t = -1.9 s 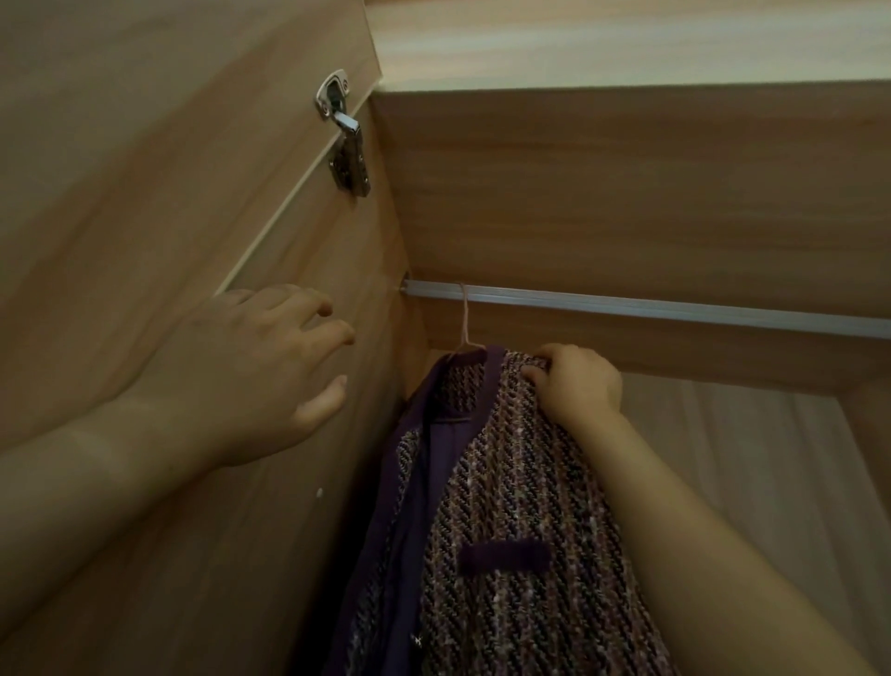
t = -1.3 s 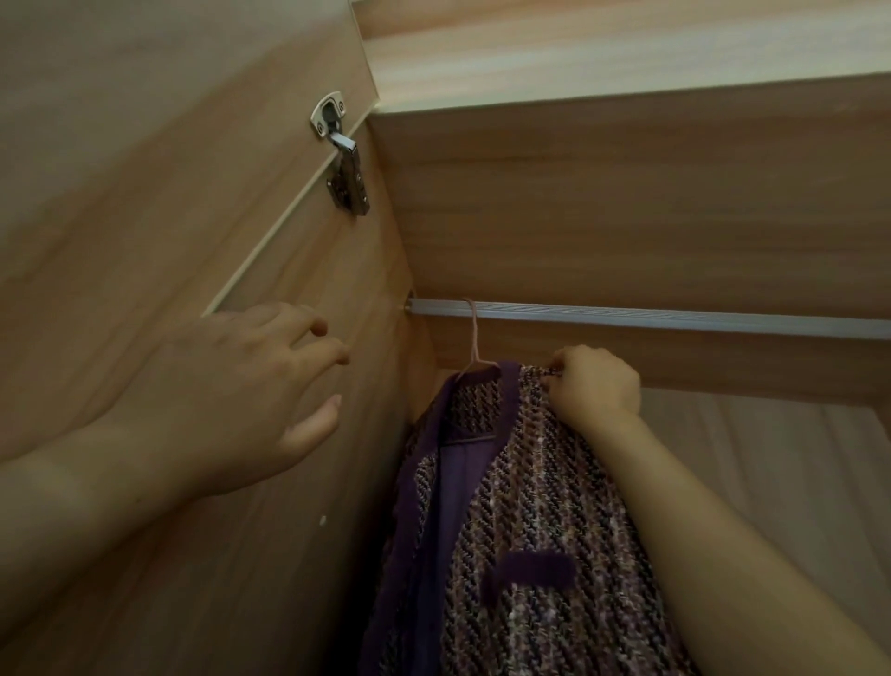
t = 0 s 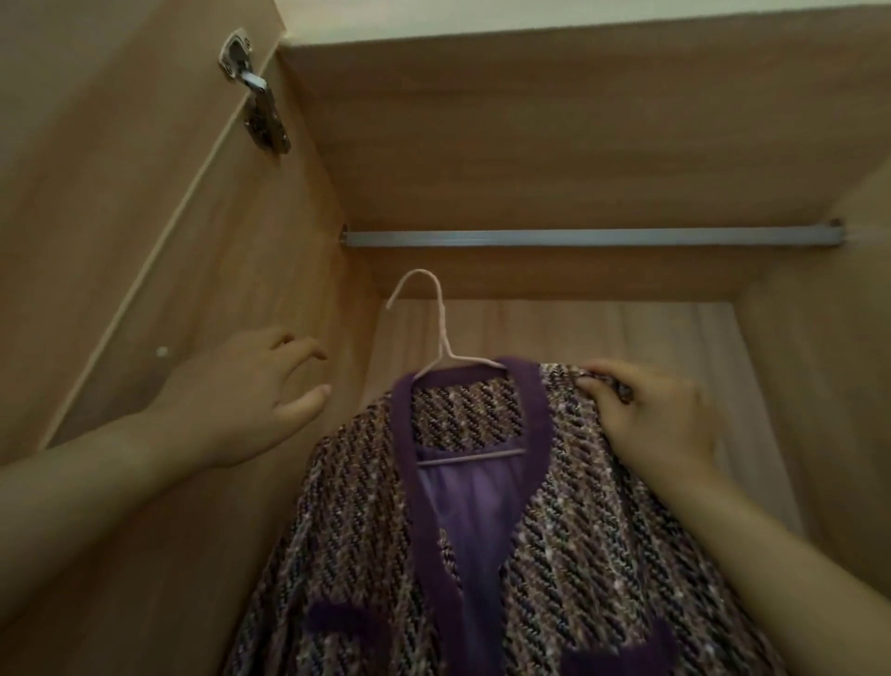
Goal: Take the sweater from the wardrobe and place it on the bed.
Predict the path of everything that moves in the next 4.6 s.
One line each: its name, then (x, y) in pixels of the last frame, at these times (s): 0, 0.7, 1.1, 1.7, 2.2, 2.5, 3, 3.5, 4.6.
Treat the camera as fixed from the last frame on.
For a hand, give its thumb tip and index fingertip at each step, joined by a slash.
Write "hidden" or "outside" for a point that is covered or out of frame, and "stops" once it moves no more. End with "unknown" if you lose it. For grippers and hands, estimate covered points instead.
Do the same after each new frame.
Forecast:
left hand: (333, 385)/(330, 350) (478, 354)/(467, 258) unknown

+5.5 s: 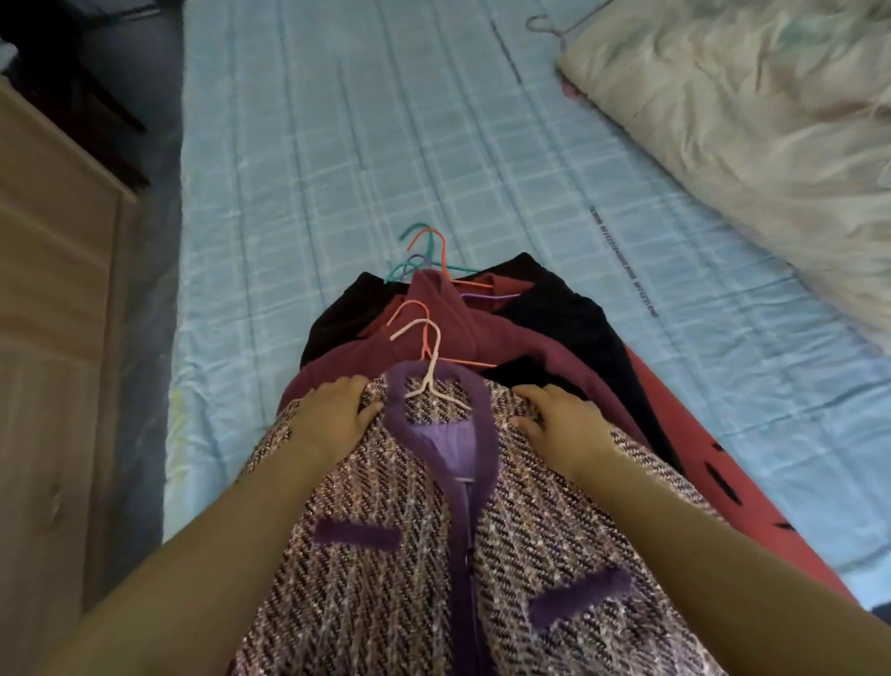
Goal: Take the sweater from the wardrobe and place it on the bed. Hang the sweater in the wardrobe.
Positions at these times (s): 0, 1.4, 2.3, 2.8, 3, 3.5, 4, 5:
purple tweed sweater on a hanger: (459, 544) outside hidden hidden hidden hidden hidden hidden
right hand: (512, 414)/(513, 381) outside unknown

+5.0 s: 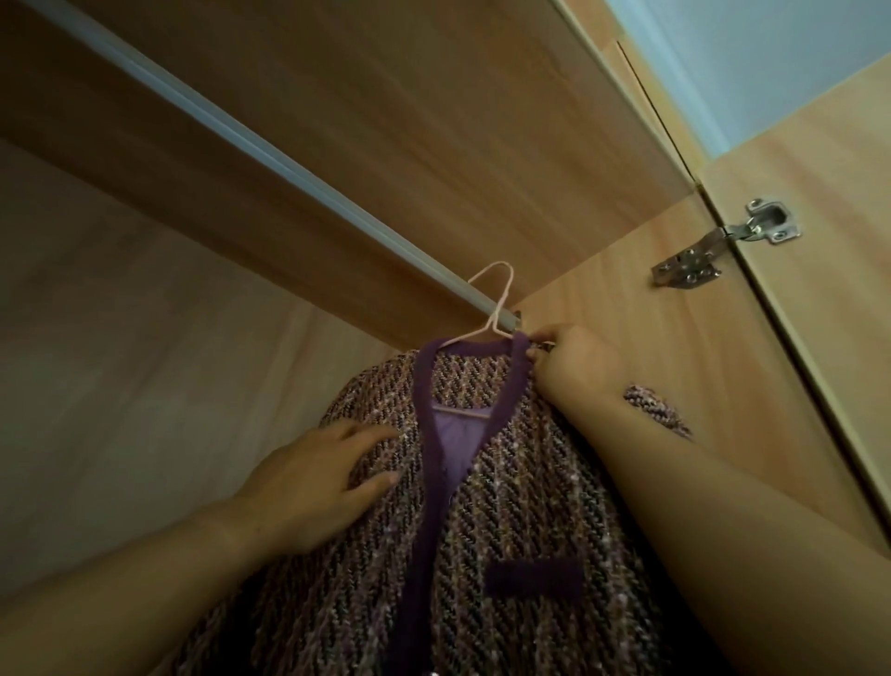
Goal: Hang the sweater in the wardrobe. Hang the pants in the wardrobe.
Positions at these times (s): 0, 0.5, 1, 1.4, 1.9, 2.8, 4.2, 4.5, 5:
purple tweed sweater on a hanger: (452, 530) (445, 566) (453, 612) outside hidden hidden hidden hidden hidden
left hand: (407, 472)/(408, 420) (408, 519)/(407, 454) (401, 540)/(398, 473) (397, 582)/(386, 516) outside/(430, 666) unknown
right hand: (536, 343)/(526, 339) (507, 352)/(498, 351) (543, 370)/(546, 359) (572, 479)/(606, 410) outside/(735, 658) unknown

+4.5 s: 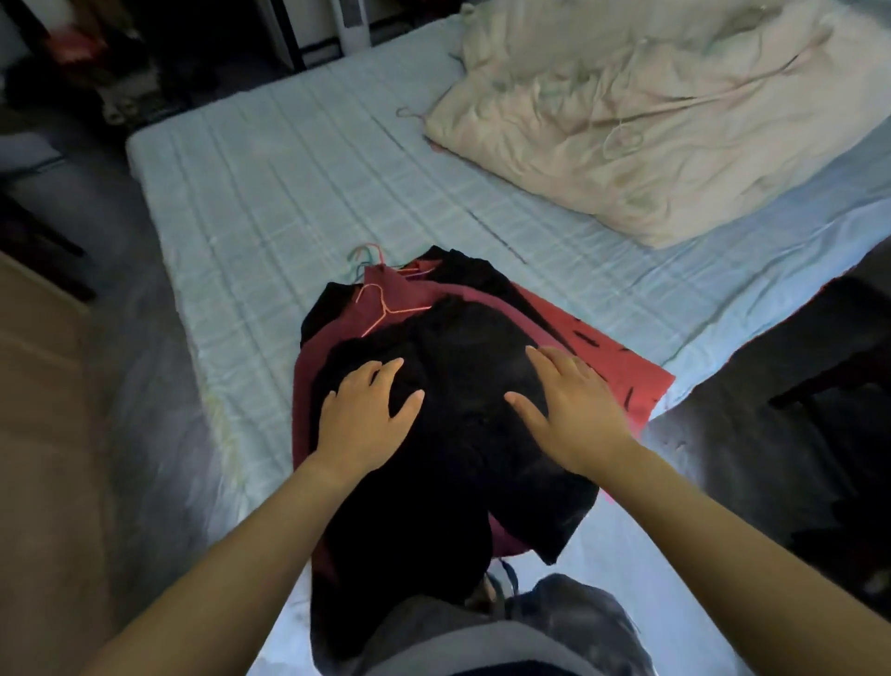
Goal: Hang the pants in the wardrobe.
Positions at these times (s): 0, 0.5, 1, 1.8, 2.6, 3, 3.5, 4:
black pants on an orange hanger: (439, 453) (439, 453) (446, 419) (446, 406) (381, 670) outside hidden hidden
left hand: (418, 393)/(395, 361) (369, 330)/(348, 332) (365, 329)/(352, 339) (352, 312)/(350, 325) outside unknown
right hand: (507, 391)/(530, 346) (451, 308)/(450, 286) (434, 309)/(432, 294) (447, 275)/(437, 273) outside unknown

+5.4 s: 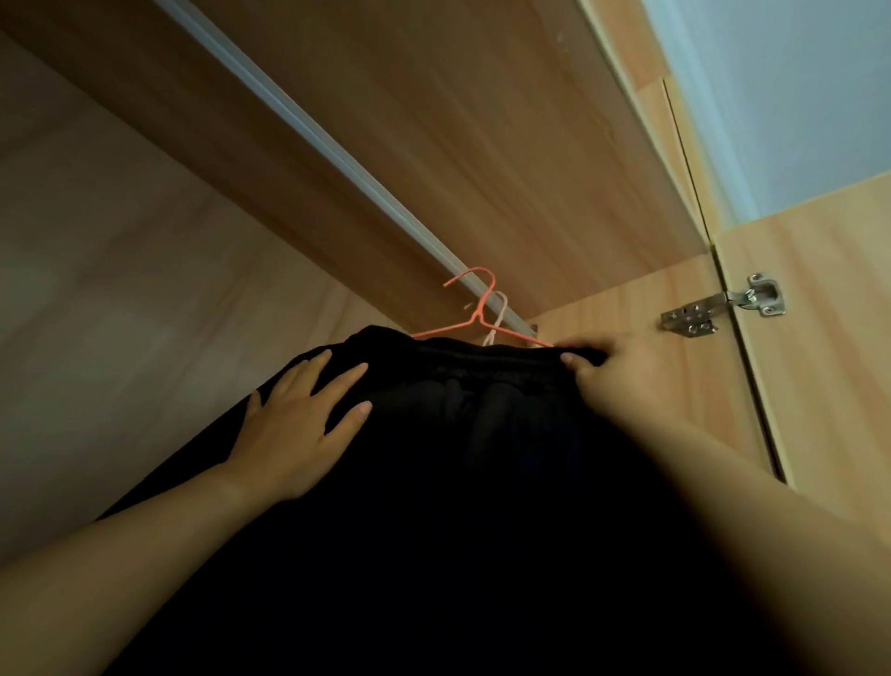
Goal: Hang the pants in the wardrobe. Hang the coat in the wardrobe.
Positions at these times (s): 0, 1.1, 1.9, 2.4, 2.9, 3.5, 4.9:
black pants on an orange hanger: (445, 523) (417, 528) (418, 523) (258, 419) outside hidden hidden
left hand: (363, 403)/(365, 357) (397, 461)/(397, 409) (371, 471)/(369, 408) (222, 374)/(237, 295) outside outside unknown
right hand: (564, 355)/(550, 351) (501, 360)/(513, 320) (503, 345)/(509, 322) (418, 233)/(422, 210) (173, 81)/(207, 76) outside unknown

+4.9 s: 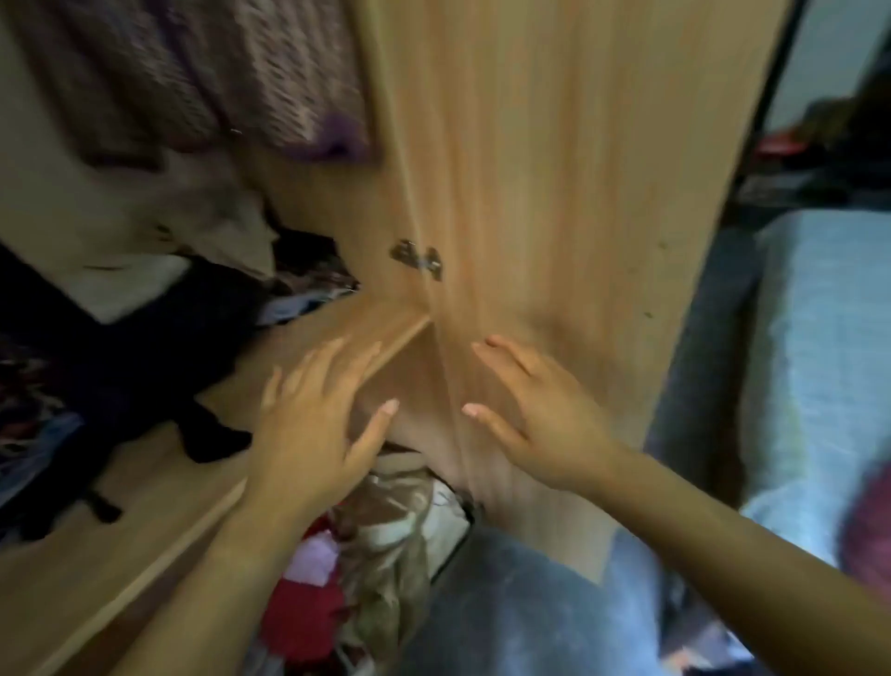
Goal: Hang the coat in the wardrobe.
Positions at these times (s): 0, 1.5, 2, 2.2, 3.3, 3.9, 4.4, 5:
dark pink coat on a teal hanger: (870, 530) (870, 530) (870, 530) outside outside outside outside (428, 342)
left hand: (391, 400)/(374, 349) outside outside outside outside outside (846, 618)/(734, 560) (295, 143)/(267, 146)
right hand: (466, 399)/(475, 343) outside outside outside outside outside outside (451, 183)/(431, 148)

